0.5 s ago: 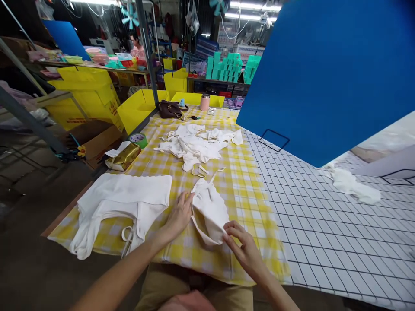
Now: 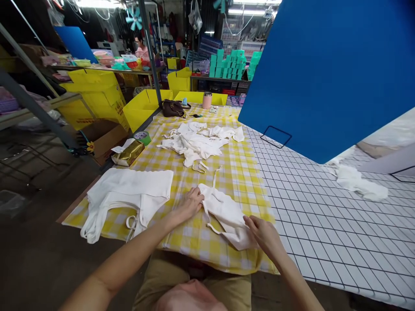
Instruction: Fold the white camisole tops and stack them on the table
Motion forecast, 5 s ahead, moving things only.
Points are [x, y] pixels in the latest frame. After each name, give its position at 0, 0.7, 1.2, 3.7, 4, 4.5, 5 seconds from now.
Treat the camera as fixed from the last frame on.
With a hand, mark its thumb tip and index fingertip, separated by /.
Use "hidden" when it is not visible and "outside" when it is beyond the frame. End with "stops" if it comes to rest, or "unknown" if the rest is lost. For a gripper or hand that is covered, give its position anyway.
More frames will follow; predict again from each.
white camisole top: [226, 216] [234, 222] [251, 228] [233, 230] [220, 215] [218, 202] [220, 203]
left hand: [200, 203]/[203, 204] [193, 214]/[197, 207] [226, 205]/[225, 209] [174, 183]/[181, 180] [188, 191]/[193, 188] [197, 196]/[198, 181] [192, 195]/[192, 183]
right hand: [243, 215]/[247, 228] [248, 212]/[249, 219] [283, 215]/[280, 220] [289, 198]/[288, 194] [253, 197]/[253, 196] [241, 194]/[241, 185] [262, 210]/[263, 204]

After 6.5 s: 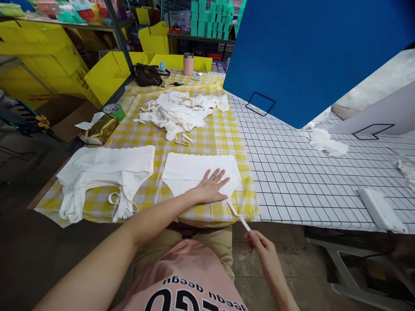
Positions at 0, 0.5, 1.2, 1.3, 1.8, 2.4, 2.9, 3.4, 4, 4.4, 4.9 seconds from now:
left hand: [227, 198]/[229, 179] [227, 199]/[229, 180] [269, 204]/[266, 207] [268, 200]/[264, 204] [255, 206]/[256, 207] [219, 183]/[219, 178] [216, 178]/[217, 180] stops
right hand: [249, 231]/[245, 241] [288, 251]/[277, 237] [287, 188]/[277, 187] [287, 181]/[279, 180] [264, 178]/[256, 176] [237, 178]/[237, 175] [229, 181]/[225, 179] [227, 177]/[219, 179] [224, 174]/[219, 178] stops

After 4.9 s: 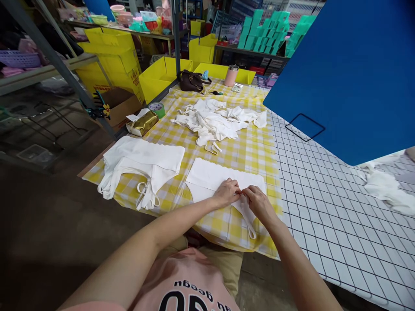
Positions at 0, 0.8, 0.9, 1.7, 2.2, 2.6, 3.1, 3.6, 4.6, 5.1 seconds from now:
white camisole top: [225, 181] [226, 180] [226, 180] [228, 186] [225, 186] [220, 192] [223, 186] stops
left hand: [240, 196]/[241, 195] [240, 196]/[241, 196] [238, 195]/[241, 196] [218, 187]/[228, 183] [203, 202]/[208, 186] unknown
right hand: [248, 194]/[241, 197] [249, 201]/[247, 196] [253, 207]/[248, 200] [220, 262]/[219, 255] [187, 250]/[187, 262] [231, 301]/[220, 296] [231, 210]/[229, 221] [217, 198]/[216, 213] [215, 204]/[221, 221] [206, 207]/[215, 195]

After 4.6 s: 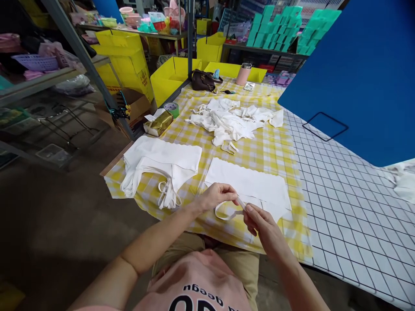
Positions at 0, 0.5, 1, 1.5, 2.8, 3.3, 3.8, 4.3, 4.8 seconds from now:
left hand: [241, 198]/[238, 200] [233, 200]/[232, 204] [229, 196]/[228, 200] [230, 190]/[229, 192] [228, 183]/[228, 186] [229, 183]/[228, 186] [228, 184]/[228, 187] [225, 183]/[229, 186] [224, 186]/[229, 187]
right hand: [245, 205]/[251, 223] [233, 208]/[240, 196] [231, 198]/[232, 195] [238, 192]/[234, 196] [238, 184]/[231, 187] [240, 184]/[233, 186] [232, 184]/[230, 186] [218, 240]/[215, 232] [225, 249]/[217, 237]

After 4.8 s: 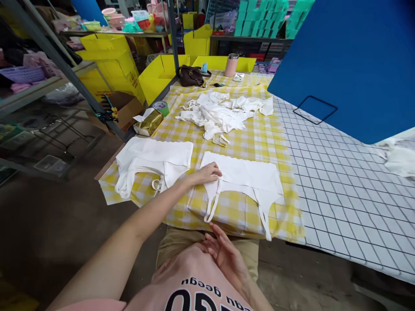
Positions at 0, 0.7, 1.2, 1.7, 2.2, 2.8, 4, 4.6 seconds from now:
white camisole top: [241, 175] [238, 175] [246, 162] [244, 175] [240, 186] [260, 191] [219, 117] [145, 154]
left hand: [217, 178]/[222, 178] [208, 159]/[204, 156] [212, 142]/[211, 142] [198, 172]/[212, 172] [194, 192]/[208, 193] [204, 155]/[203, 158] [134, 91]/[142, 95] [112, 131]/[114, 135]
right hand: [219, 237]/[212, 227] [272, 168]/[277, 169] [286, 158]/[290, 161] [289, 194]/[285, 193] [284, 210]/[277, 208] [332, 175]/[328, 178] [315, 97]/[309, 108] [184, 137]/[189, 145]

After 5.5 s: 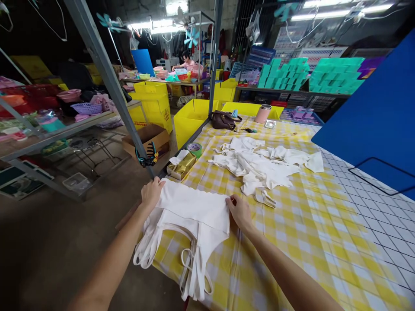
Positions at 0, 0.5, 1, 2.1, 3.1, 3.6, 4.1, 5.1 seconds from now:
white camisole top: hidden [260, 179] [273, 171] [291, 295] [289, 295] outside outside [371, 310]
left hand: [164, 182]/[160, 183] [168, 190]/[166, 184] [212, 216]/[213, 203] [264, 257]/[257, 251] [270, 267]/[267, 270] outside outside [362, 255]/[372, 255]
right hand: [230, 198]/[229, 201] [252, 164]/[253, 163] [297, 165]/[296, 169] [315, 294]/[313, 296] [305, 295]/[295, 284] unknown

